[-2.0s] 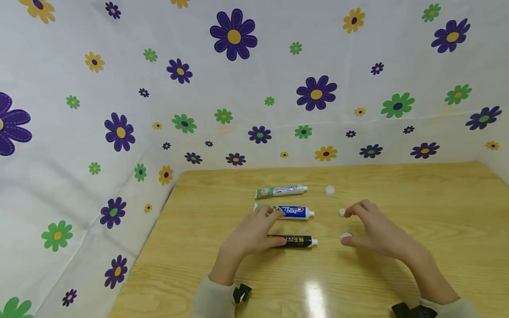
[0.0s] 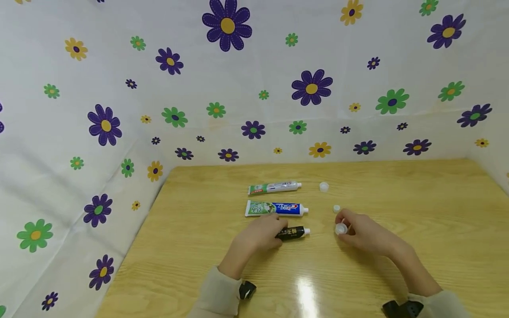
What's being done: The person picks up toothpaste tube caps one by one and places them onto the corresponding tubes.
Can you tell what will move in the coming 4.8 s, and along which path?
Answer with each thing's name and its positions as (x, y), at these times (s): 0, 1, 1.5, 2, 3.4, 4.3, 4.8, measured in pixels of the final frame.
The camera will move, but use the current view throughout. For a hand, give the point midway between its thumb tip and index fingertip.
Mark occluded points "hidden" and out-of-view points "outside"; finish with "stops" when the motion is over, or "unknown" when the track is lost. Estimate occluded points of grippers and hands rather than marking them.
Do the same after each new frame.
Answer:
black toothpaste tube: (278, 234) (274, 210) (270, 207) (269, 206) (291, 206) stops
large white toothpaste cap: (341, 229) (344, 212) (341, 209) (338, 208) (343, 194) (340, 201) (339, 203)
left hand: (276, 230) (273, 206) (269, 202) (267, 202) (293, 201) (295, 206) (296, 206)
right hand: (324, 224) (326, 209) (323, 207) (319, 206) (329, 195) (321, 202) (321, 203)

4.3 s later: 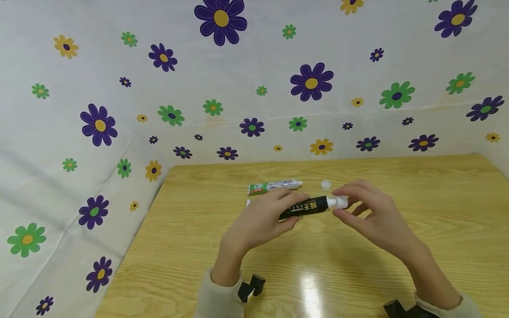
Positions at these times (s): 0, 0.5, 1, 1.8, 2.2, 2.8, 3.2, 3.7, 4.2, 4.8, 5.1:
large white toothpaste cap: (341, 202) (339, 204) (337, 203) (335, 203) (332, 204) stops

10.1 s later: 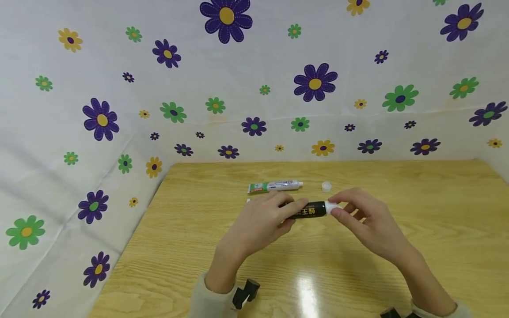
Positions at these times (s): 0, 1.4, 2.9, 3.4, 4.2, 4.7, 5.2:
large white toothpaste cap: (331, 207) (332, 208) (332, 210) (332, 211) (334, 214) (335, 209) (343, 205)
left hand: (292, 208) (292, 208) (293, 209) (292, 209) (294, 211) (289, 208) (263, 207)

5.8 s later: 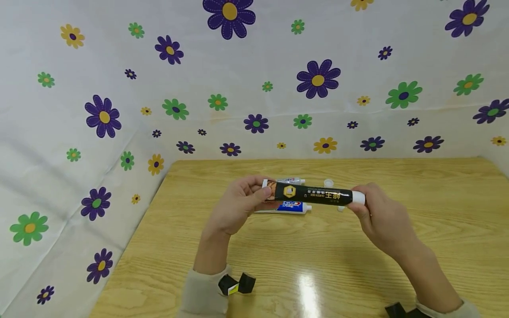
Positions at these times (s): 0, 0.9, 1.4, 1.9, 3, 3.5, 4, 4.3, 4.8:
black toothpaste tube: (309, 193) (330, 196) (310, 192) (310, 192) (306, 212) (306, 220) (304, 227) (302, 238) (295, 237)
large white toothpaste cap: (359, 198) (381, 196) (356, 194) (354, 189) (349, 211) (347, 220) (344, 229) (341, 241) (332, 240)
left hand: (265, 186) (281, 188) (271, 180) (275, 185) (281, 210) (281, 219) (280, 225) (276, 234) (270, 235)
right hand: (338, 197) (366, 196) (339, 190) (335, 186) (330, 211) (328, 218) (326, 229) (323, 239) (316, 238)

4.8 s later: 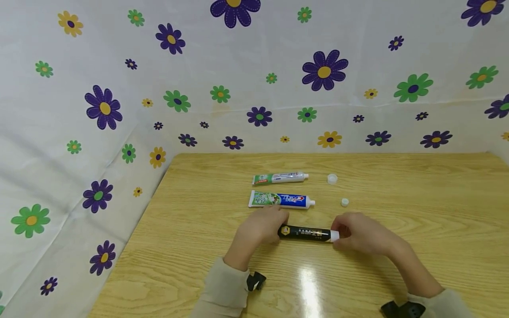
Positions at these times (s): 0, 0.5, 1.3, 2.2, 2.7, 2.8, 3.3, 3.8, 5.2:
blue and green Crest toothpaste tube: (281, 201) (281, 201) (280, 201) (284, 201) (285, 201) (286, 201) (289, 194) (297, 189) (297, 189)
small white toothpaste cap: (345, 202) (345, 202) (345, 203) (346, 202) (346, 202) (346, 202) (349, 196) (346, 191) (344, 193)
left hand: (272, 230) (268, 224) (264, 200) (267, 199) (273, 199) (273, 199) (275, 193) (281, 188) (280, 187)
right hand: (319, 234) (317, 230) (334, 202) (330, 200) (329, 201) (330, 201) (332, 195) (330, 193) (326, 195)

